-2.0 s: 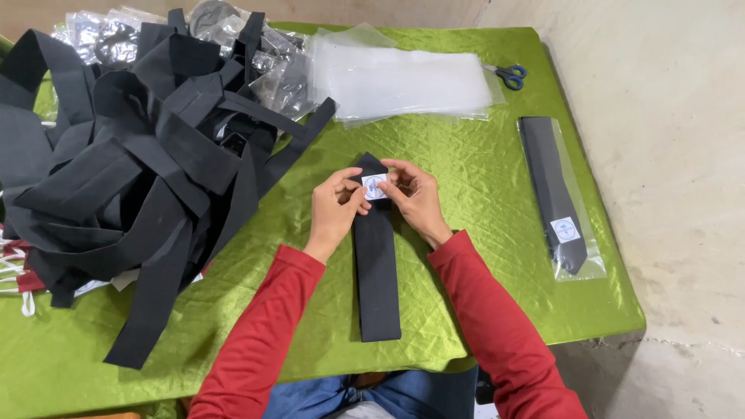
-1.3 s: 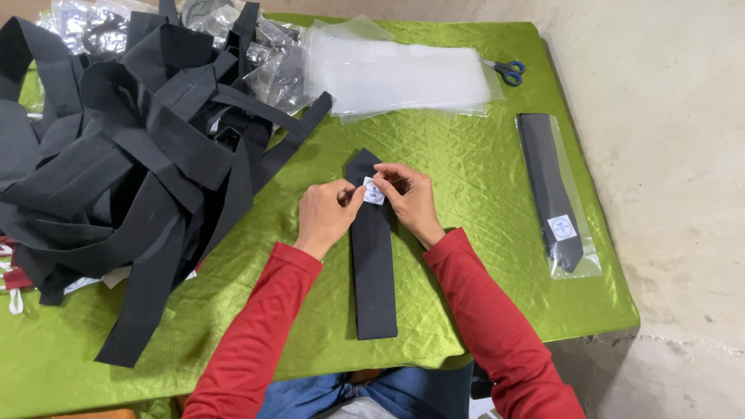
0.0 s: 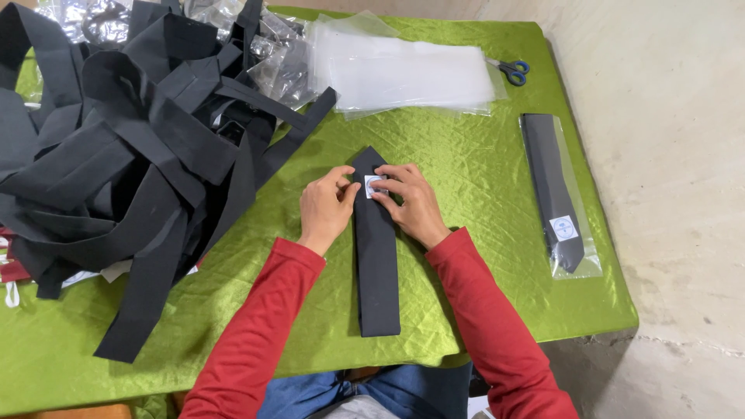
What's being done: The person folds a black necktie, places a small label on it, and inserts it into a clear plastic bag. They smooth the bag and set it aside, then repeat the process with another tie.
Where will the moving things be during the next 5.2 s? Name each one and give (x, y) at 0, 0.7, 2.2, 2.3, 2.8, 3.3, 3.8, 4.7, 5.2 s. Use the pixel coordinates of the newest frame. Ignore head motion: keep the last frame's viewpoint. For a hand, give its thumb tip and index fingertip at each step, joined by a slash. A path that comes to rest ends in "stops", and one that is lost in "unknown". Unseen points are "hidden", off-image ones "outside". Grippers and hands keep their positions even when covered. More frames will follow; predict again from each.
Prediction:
clear plastic bag: hidden hidden (402, 78) (401, 80) (387, 64) (355, 33) (346, 68) (341, 87) (339, 88)
left hand: (356, 186)/(354, 173) (364, 187)/(359, 177) (332, 148)/(340, 145) (333, 148)/(340, 145) (332, 145)/(339, 139) (360, 141)/(343, 113) (346, 142)/(338, 130) (356, 148)/(326, 117) (340, 147)/(340, 146)
right hand: (374, 194)/(372, 185) (385, 178)/(385, 170) (408, 108)/(409, 100) (406, 106)/(411, 107) (425, 54)/(419, 52) (386, 1)/(376, 1) (382, 80)/(385, 59) (380, 138)/(382, 140) (365, 148)/(376, 136)

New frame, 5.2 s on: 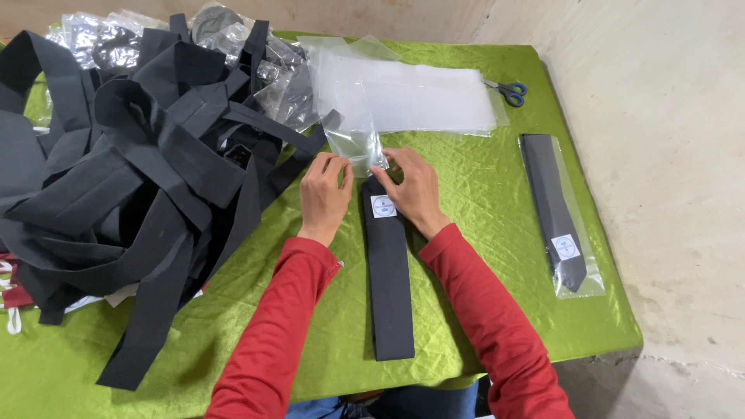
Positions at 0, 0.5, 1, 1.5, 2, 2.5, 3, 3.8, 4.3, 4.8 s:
folded black necktie: (389, 265) (386, 263) (384, 262) (382, 262) (379, 259) (379, 258) (379, 255) (380, 252) (380, 250) (377, 240)
clear plastic bag: (347, 111) (348, 107) (348, 104) (367, 112) (368, 112) (361, 116) (361, 120) (359, 125) (366, 128) (365, 161)
left hand: (346, 167)/(347, 166) (348, 163)/(348, 161) (345, 161)/(345, 162) (351, 168)/(351, 170) (359, 179)/(355, 177) (365, 176)/(340, 148) (365, 178)/(348, 148) (351, 173)/(346, 151) (366, 186)/(348, 155) (365, 222)/(350, 183)
right hand: (371, 168)/(382, 156) (376, 203)/(394, 185) (366, 194)/(381, 175) (367, 188)/(402, 147) (368, 183)/(377, 169) (366, 186)/(377, 160) (375, 184)/(395, 157) (364, 230)/(377, 198) (373, 294)/(376, 254) (385, 326)/(386, 306)

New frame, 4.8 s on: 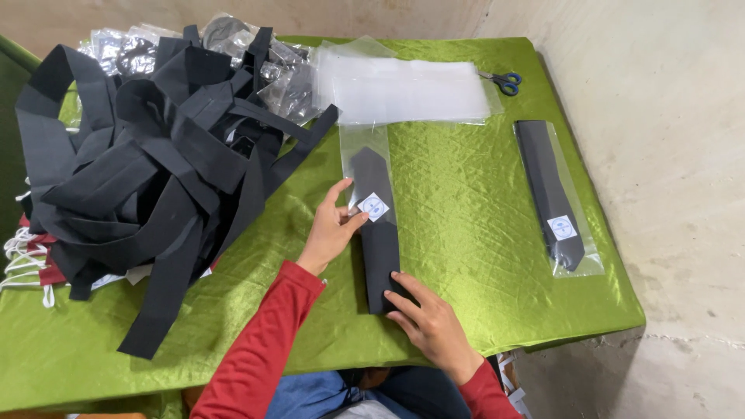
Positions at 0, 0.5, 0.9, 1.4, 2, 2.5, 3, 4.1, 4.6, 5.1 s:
folded black necktie: (377, 230) (373, 196) (373, 187) (373, 189) (378, 199) (421, 186) (435, 128) (362, 152) (352, 154) (372, 131)
small white label with blue logo: (374, 207) (370, 178) (368, 169) (369, 174) (375, 182) (389, 185) (422, 176) (380, 173) (367, 188) (374, 178)
clear plastic bag: (365, 157) (371, 182) (370, 184) (372, 186) (378, 194) (419, 181) (433, 130) (364, 152) (353, 154) (375, 131)
left hand: (367, 215)/(353, 179) (366, 242)/(351, 204) (372, 255)/(360, 211) (374, 257)/(374, 252) (370, 261)/(375, 252) (371, 230)/(370, 199) (408, 163)/(405, 152) (359, 184)/(355, 151) (372, 196)/(345, 151) (357, 181)/(346, 140)
right hand: (388, 313)/(387, 293) (387, 275)/(392, 260) (390, 260)/(391, 250) (389, 257)/(391, 256) (391, 265)/(389, 261) (485, 180)/(467, 172) (495, 11)/outside (399, 175)/(397, 171) (384, 184)/(385, 179) (391, 175)/(391, 166)

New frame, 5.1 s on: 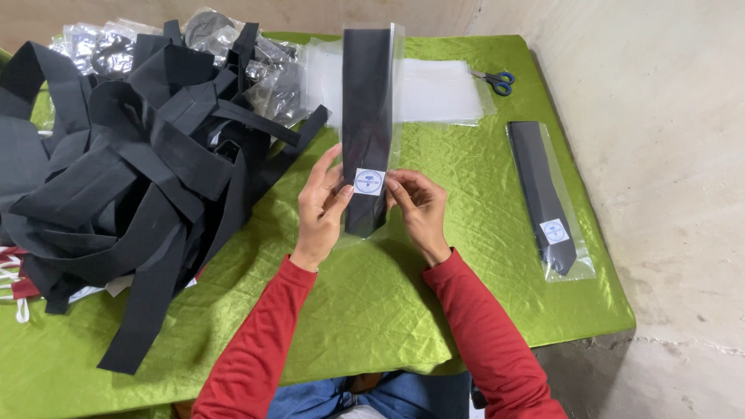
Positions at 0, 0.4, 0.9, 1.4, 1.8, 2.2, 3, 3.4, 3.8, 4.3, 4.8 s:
folded black necktie: (367, 134) (377, 132) (383, 139) (360, 129) (395, 154) (388, 136) (377, 130) (379, 130) (362, 136) (318, 160) (369, 179)
small white label with blue logo: (369, 182) (370, 186) (369, 195) (358, 184) (367, 190) (375, 199) (365, 190) (365, 190) (368, 194) (350, 186) (406, 184)
clear plastic bag: (370, 134) (380, 132) (383, 139) (361, 129) (397, 154) (391, 136) (379, 130) (381, 130) (364, 136) (321, 159) (372, 177)
left hand: (351, 185)/(339, 144) (355, 191)/(347, 151) (357, 191)/(353, 154) (350, 188)/(333, 151) (359, 190)/(367, 163) (360, 190)/(365, 161) (365, 191)/(355, 160) (354, 192)/(358, 161) (373, 204)/(359, 160) (328, 177)/(301, 150) (309, 171)/(292, 155)
right hand: (387, 178)/(387, 169) (388, 185)/(386, 170) (387, 187)/(392, 156) (395, 187)/(395, 158) (385, 186)/(382, 180) (391, 183)/(381, 160) (383, 186)/(382, 169) (381, 188)/(384, 168) (385, 188)/(382, 165) (399, 193)/(402, 162) (455, 167)/(464, 149)

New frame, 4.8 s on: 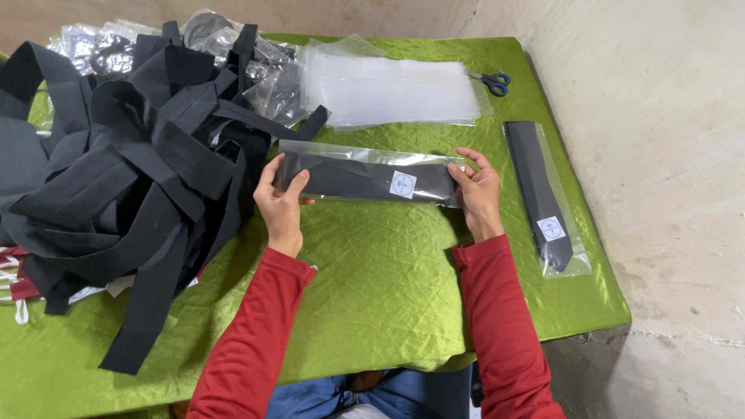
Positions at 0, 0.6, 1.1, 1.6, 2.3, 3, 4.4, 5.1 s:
folded black necktie: (367, 179) (378, 206) (379, 200) (384, 203) (378, 213) (374, 215) (370, 223) (369, 195)
small white label with blue logo: (403, 184) (412, 201) (410, 194) (409, 193) (404, 201) (400, 203) (398, 209) (399, 196)
clear plastic bag: (369, 177) (378, 204) (380, 198) (385, 202) (380, 214) (376, 215) (371, 223) (369, 194)
left hand: (307, 172)/(290, 155) (319, 209)/(298, 188) (318, 225)/(284, 191) (347, 246)/(350, 221) (344, 260)/(345, 230) (343, 261)/(344, 232) (305, 236)/(287, 226) (293, 224)/(285, 232)
right hand: (451, 168)/(460, 150) (459, 167)/(468, 148) (460, 177)/(475, 151) (439, 179)/(444, 159) (426, 186)/(432, 165) (400, 192)/(398, 172) (439, 187)/(446, 185) (456, 171)/(455, 168)

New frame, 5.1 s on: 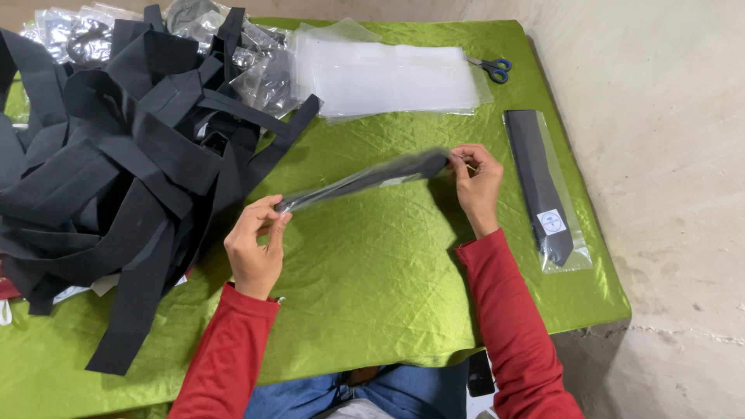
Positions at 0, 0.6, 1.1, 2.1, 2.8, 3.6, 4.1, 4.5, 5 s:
folded black necktie: (363, 182) (368, 198) (380, 209) (381, 235) (386, 239) (381, 240) (376, 242) stops
clear plastic bag: (363, 180) (369, 198) (380, 209) (380, 231) (384, 236) (379, 237) (372, 238) stops
left hand: (284, 212)/(276, 220) (300, 222)/(289, 207) (321, 237)/(309, 226) (352, 170)/(342, 158) (363, 178)/(362, 170) (358, 178)/(359, 171) (356, 177)/(358, 168) (359, 180)/(360, 175) (370, 175)/(371, 172)
right hand: (453, 155)/(452, 153) (454, 160)/(448, 153) (446, 159)/(443, 149) (408, 179)/(420, 137) (402, 175)/(403, 155) (393, 179)/(395, 151) (392, 179)/(397, 152) (395, 176)/(388, 167) (394, 172)/(389, 167)

